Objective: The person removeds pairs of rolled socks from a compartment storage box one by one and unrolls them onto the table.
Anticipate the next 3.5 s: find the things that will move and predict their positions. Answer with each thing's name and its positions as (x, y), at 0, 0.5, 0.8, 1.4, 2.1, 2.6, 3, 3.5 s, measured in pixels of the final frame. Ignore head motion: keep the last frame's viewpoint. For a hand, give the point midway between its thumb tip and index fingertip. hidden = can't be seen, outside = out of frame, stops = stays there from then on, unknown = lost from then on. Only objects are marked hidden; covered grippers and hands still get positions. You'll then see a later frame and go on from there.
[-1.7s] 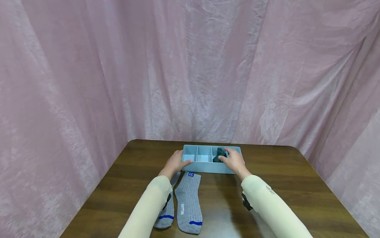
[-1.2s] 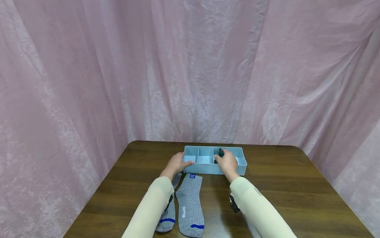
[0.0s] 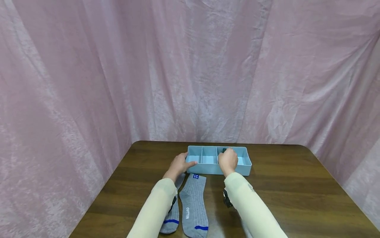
dark green sock with yellow stripe: (224, 151) (223, 152) (223, 150) (223, 151) (222, 151) (221, 150) (223, 146) (220, 142)
right hand: (221, 155) (221, 157) (221, 158) (221, 159) (221, 159) (224, 152) (225, 147) (223, 143)

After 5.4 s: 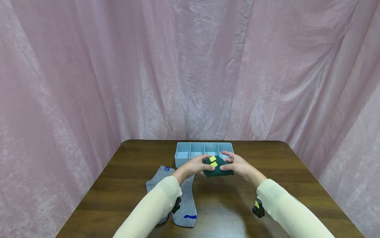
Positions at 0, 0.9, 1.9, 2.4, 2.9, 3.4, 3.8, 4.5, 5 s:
dark green sock with yellow stripe: (217, 167) (220, 184) (221, 193) (221, 200) stops
left hand: (213, 163) (215, 186) (214, 196) (212, 196) (209, 194) (214, 205) (215, 208) (214, 212) (214, 212)
right hand: (218, 159) (221, 184) (225, 188) (224, 187) (223, 189) (222, 188) (223, 186) (219, 190) (219, 183)

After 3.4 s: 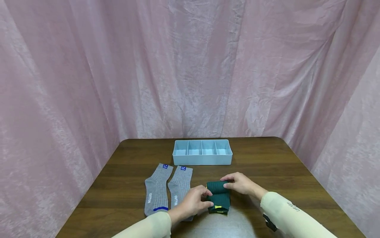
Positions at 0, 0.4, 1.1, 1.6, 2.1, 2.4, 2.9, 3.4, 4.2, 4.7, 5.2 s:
left hand: (211, 199) (212, 202) (212, 206) (212, 206) (212, 207) (211, 207) (211, 208) (211, 208) (211, 211) stops
right hand: (220, 182) (220, 181) (217, 185) (216, 178) (215, 178) (216, 179) (219, 174) (218, 174) (218, 174) (224, 170) (218, 172)

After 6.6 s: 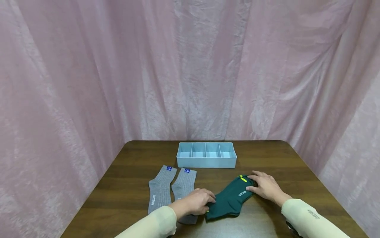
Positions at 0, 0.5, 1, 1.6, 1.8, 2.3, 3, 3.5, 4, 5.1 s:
dark green sock with yellow stripe: (230, 198) (230, 198) (230, 195) (230, 193) (229, 193) (228, 193) (225, 192) (224, 193) (221, 195) (216, 195)
left hand: (211, 205) (214, 207) (210, 199) (206, 191) (205, 189) (204, 182) (208, 187) (206, 184) (205, 182) (205, 186)
right hand: (244, 181) (241, 186) (244, 188) (248, 192) (248, 194) (245, 192) (241, 199) (235, 205) (231, 202) (217, 209)

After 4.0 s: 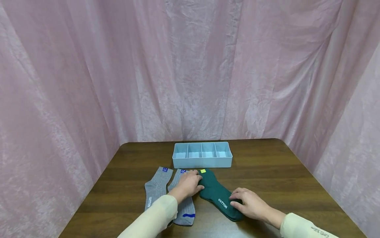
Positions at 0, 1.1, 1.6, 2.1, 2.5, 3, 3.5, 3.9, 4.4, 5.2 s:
dark green sock with yellow stripe: (217, 194) (213, 195) (217, 196) (227, 197) stops
left hand: (201, 183) (202, 186) (206, 186) (217, 187) (219, 186) (213, 180) (211, 180) (212, 184) (212, 186) (209, 183)
right hand: (227, 201) (214, 209) (219, 212) (230, 214) (232, 214) (233, 196) (239, 180) (237, 182) stops

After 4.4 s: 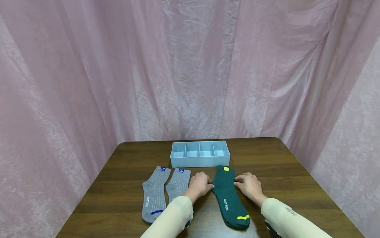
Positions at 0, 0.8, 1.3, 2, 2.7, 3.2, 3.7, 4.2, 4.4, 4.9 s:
dark green sock with yellow stripe: (227, 197) (226, 196) (227, 197) (225, 197) (222, 197) (218, 197) (209, 196) (202, 194) (202, 194) (207, 196)
dark green sock with yellow stripe: hidden hidden hidden hidden (234, 193) (233, 193) (228, 195) stops
left hand: (210, 185) (208, 182) (208, 185) (204, 186) (205, 184) (201, 184) (192, 183) (187, 182) (190, 181) (203, 194)

